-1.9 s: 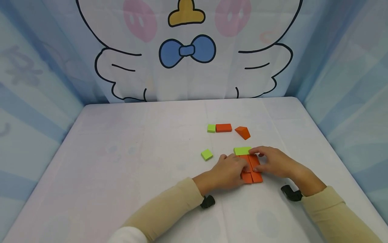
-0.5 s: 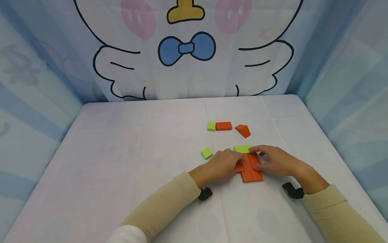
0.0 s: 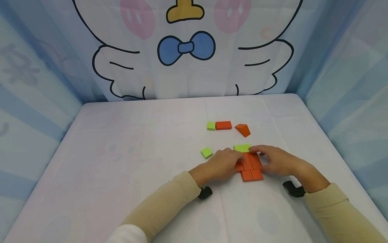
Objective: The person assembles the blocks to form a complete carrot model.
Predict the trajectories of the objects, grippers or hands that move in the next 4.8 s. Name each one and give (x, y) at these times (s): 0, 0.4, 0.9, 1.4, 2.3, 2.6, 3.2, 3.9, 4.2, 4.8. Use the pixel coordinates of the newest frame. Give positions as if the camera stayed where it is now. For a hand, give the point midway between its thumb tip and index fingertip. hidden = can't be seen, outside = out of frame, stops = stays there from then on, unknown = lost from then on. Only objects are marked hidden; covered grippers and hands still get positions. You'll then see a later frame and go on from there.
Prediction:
small green square block: (207, 153) (207, 153) (207, 153) (207, 153) (207, 153) (206, 152) (207, 149) (207, 151) (209, 151) (215, 147)
left hand: (241, 165) (241, 166) (242, 166) (245, 171) (215, 151) (206, 150) (207, 146) (210, 149) (212, 149) (217, 145)

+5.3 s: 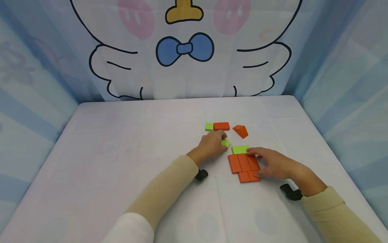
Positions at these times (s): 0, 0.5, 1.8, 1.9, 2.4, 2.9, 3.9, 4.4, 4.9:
small green square block: (209, 127) (209, 127) (209, 127) (209, 127) (210, 127) (210, 130) (220, 136) (221, 136) (223, 135)
left hand: (227, 142) (230, 142) (212, 129) (211, 128) (208, 127) (208, 130) (217, 136) (218, 136) (222, 135)

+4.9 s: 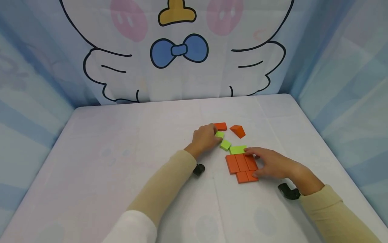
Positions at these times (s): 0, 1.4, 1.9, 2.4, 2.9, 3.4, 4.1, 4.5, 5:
small green square block: (219, 135) (244, 137) (251, 139) (250, 142) stops
left hand: (219, 135) (242, 137) (249, 139) (248, 140) (248, 140) (248, 139) (248, 137) (234, 128) (220, 126)

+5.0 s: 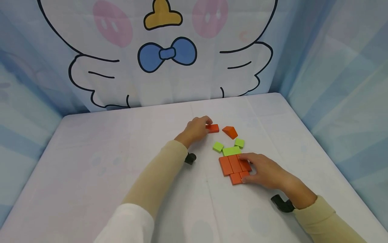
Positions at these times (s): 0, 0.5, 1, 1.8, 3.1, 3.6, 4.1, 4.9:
orange rectangular block: (212, 128) (211, 129) (209, 130) (203, 134) (243, 193) (242, 192) (244, 190) (245, 187)
left hand: (212, 127) (209, 128) (206, 129) (200, 134) (238, 190) (237, 190) (240, 185) (242, 181)
right hand: (240, 167) (240, 166) (241, 156) stops

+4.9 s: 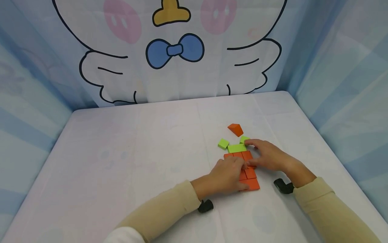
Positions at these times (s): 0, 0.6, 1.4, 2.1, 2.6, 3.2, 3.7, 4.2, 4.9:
orange triangular block: (236, 129) (236, 129) (236, 129) (238, 130) (235, 131) (230, 132) (232, 139) (241, 174) (254, 193)
left hand: (247, 178) (242, 178) (239, 148) (239, 128) (235, 128) (231, 131) (233, 139) (241, 174) (253, 194)

